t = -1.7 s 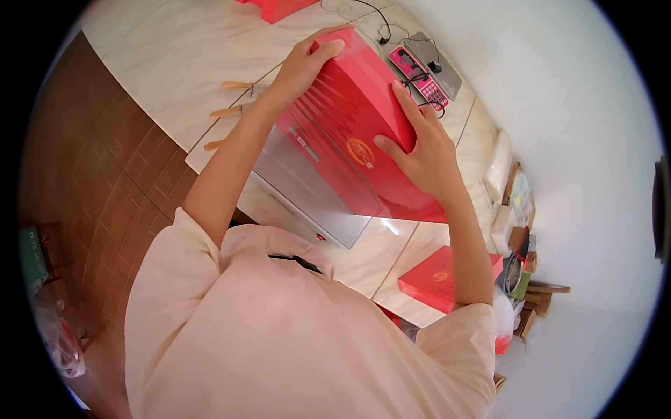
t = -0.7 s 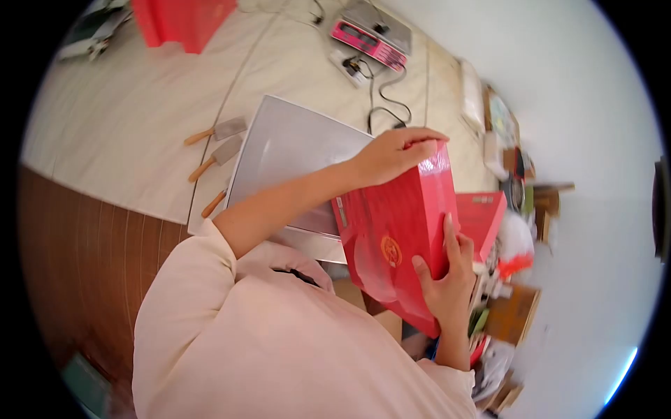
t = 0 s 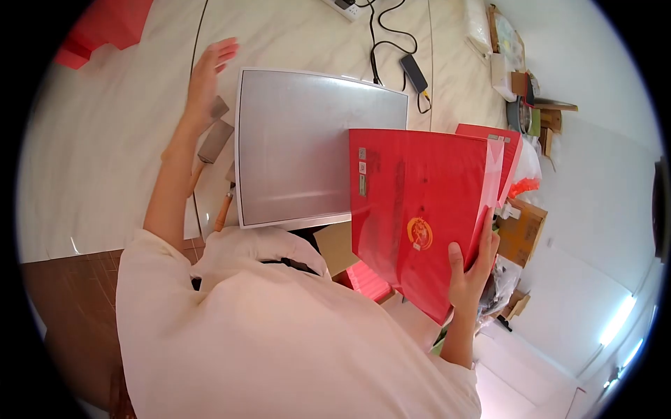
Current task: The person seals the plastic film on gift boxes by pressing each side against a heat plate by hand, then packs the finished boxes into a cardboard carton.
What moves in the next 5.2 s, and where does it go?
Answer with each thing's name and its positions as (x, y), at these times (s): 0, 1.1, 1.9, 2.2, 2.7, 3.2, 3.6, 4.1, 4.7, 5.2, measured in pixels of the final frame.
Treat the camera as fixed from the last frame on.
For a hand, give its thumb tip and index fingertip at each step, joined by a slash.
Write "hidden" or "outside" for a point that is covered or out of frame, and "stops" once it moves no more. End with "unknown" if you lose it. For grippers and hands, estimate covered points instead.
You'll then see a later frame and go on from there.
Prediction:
red film-wrapped gift box: (421, 215) (416, 174) (444, 246) (418, 244) (364, 173) (339, 155) (343, 113) (344, 109) (336, 178) (348, 192)
left hand: (212, 42)/(236, 38) (209, 74)/(226, 70) (405, 333)/(439, 269) (405, 311)/(424, 258) (307, 200)/(286, 172) (289, 174)/(260, 153) (288, 114)/(264, 90) (296, 113)/(271, 88) (284, 206)/(265, 185) (284, 212)/(274, 188)
right hand: (452, 243)/(490, 210) (469, 178)/(504, 148) (444, 262)/(439, 242) (431, 264)/(424, 245) (435, 184)/(421, 172) (408, 153)/(407, 138) (411, 111)/(411, 101) (412, 109)/(408, 100) (402, 181)/(401, 165) (419, 195)/(414, 177)

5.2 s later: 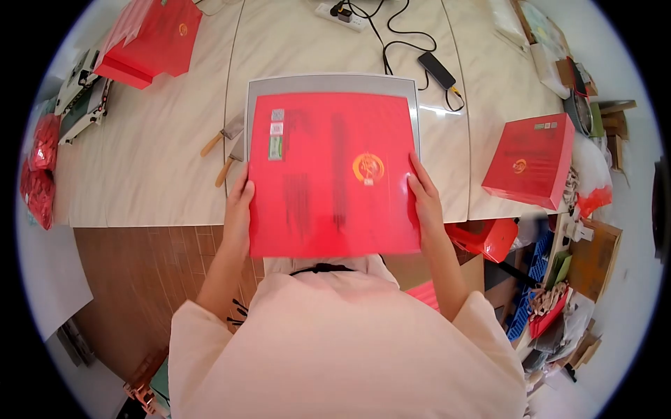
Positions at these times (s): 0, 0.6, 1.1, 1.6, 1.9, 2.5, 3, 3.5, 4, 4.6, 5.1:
red film-wrapped gift box: (333, 174) (327, 96) (331, 149) (321, 161) (351, 146) (315, 123) (330, 130) (332, 157) (332, 157) (333, 157) (333, 135)
left hand: (252, 179)/(254, 163) (262, 106)/(258, 93) (260, 160)/(254, 142) (248, 171)/(245, 156) (280, 149)/(275, 131) (218, 136)/(231, 118) (213, 160)/(235, 138) (236, 174)/(242, 162) (231, 158)/(230, 144) (261, 165)/(258, 148) (264, 142)/(266, 131)
right hand: (413, 173)/(411, 156) (405, 93)/(403, 83) (405, 154)/(406, 137) (398, 165)/(398, 148) (429, 158)/(428, 141) (415, 132)/(397, 119) (453, 160)/(429, 138) (440, 171)/(422, 160) (420, 150)/(421, 141) (410, 167)/(410, 153) (407, 143)/(407, 135)

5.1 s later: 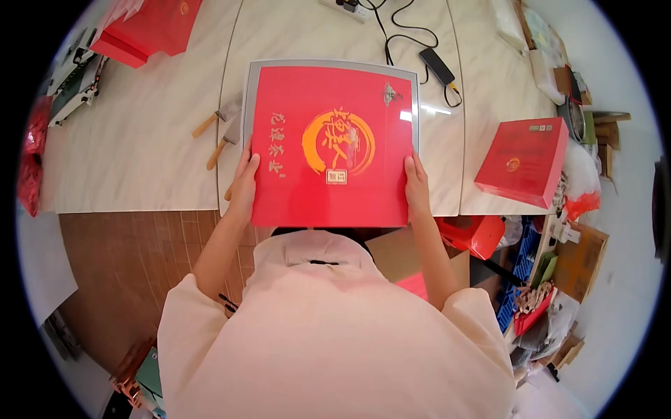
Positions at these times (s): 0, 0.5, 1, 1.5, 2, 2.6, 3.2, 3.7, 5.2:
red film-wrapped gift box: (331, 146) (334, 88) (335, 124) (362, 138) (367, 132) (310, 126) (357, 115) (356, 184) (324, 245)
left hand: (258, 154)/(259, 140) (267, 88)/(262, 77) (266, 126)/(259, 110) (297, 130)/(287, 111) (288, 123)/(282, 107) (236, 126)/(230, 114) (289, 97)/(276, 83) (211, 200)/(227, 174) (260, 284)/(266, 269)
right hand: (408, 157)/(406, 146) (412, 92)/(408, 82) (409, 133)/(413, 119) (436, 152)/(434, 139) (447, 136)/(446, 123) (385, 125)/(390, 113) (440, 125)/(431, 116) (472, 208)/(464, 189) (392, 271)/(383, 259)

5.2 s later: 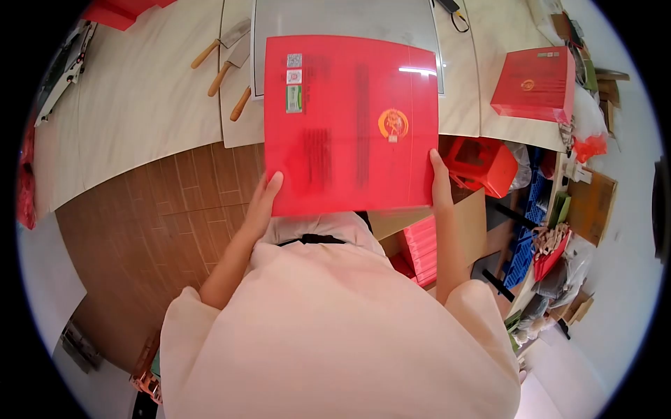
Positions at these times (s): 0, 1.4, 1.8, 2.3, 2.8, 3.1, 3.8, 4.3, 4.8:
red film-wrapped gift box: (351, 126) (485, 280) (440, 291) (419, 288) (416, 287) (415, 283) (399, 271) (445, 270) hidden
left hand: (275, 173)/(281, 165) (490, 223)/(484, 212) (443, 231)/(436, 220) (392, 178)/(384, 174) (401, 197)/(392, 194) (401, 192)/(392, 188) (381, 196)/(372, 194) (399, 173)/(395, 175) (136, 99)/(141, 92)
right hand: (433, 152)/(417, 147) (468, 292)/(460, 279) (446, 310)/(452, 320) (422, 292)/(437, 298) (417, 292)/(434, 296) (409, 283)/(427, 284) (398, 267)/(406, 276) (426, 204)/(434, 198) outside

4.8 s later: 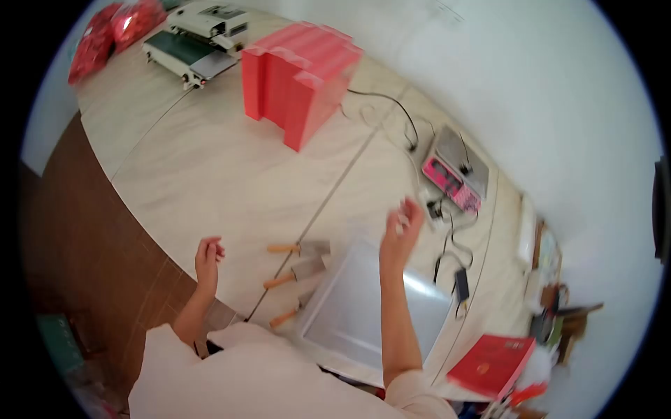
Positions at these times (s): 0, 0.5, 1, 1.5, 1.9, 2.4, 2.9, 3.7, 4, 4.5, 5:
red film-wrapped gift box: (325, 96) (331, 108) (376, 217) (424, 300) (417, 302) (442, 330) (440, 329) (441, 329) (448, 330) (464, 339) (383, 318)
left hand: (214, 244)/(222, 241) (221, 261)/(226, 258) (280, 190)/(317, 203) (392, 318)/(386, 288) (390, 322)/(381, 277) (457, 345)/(459, 292) (451, 344)/(451, 285) (452, 346)/(444, 287) (454, 354)/(450, 295) (472, 356)/(474, 313) (320, 347)/(318, 265)
right hand: (392, 212)/(407, 199) (318, 83)/(329, 85) (459, 254)/(464, 219) (444, 358)/(452, 344) (440, 361)/(449, 344) (513, 361)/(515, 342) (512, 364)/(515, 342) (508, 366)/(511, 344) (513, 363)/(513, 344) (526, 368)/(522, 351) (484, 361)/(480, 334)

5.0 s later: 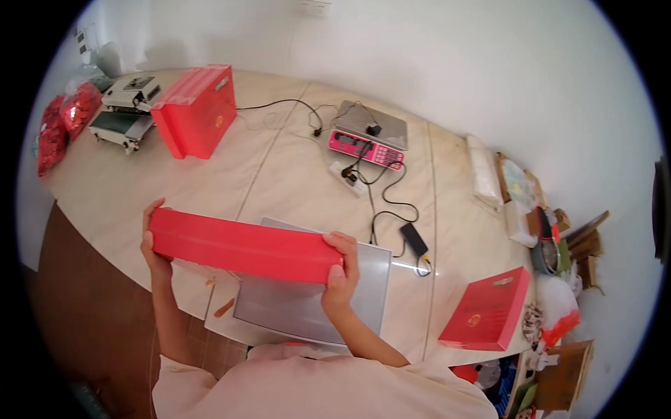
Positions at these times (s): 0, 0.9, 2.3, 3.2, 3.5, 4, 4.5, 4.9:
red film-wrapped gift box: (246, 251) (352, 274) (332, 258) (350, 275) (352, 274) (353, 273) (344, 265) (349, 269)
left hand: (144, 229)/(162, 198) (263, 253)/(281, 211) (223, 223)/(234, 220) (246, 222)/(263, 213) (240, 224)/(259, 212) (239, 224)/(259, 214) (237, 227)/(259, 212) (228, 224)/(253, 218)
right hand: (335, 264)/(327, 238) (457, 301)/(444, 272) (373, 309)/(380, 286) (444, 282)/(432, 261) stops

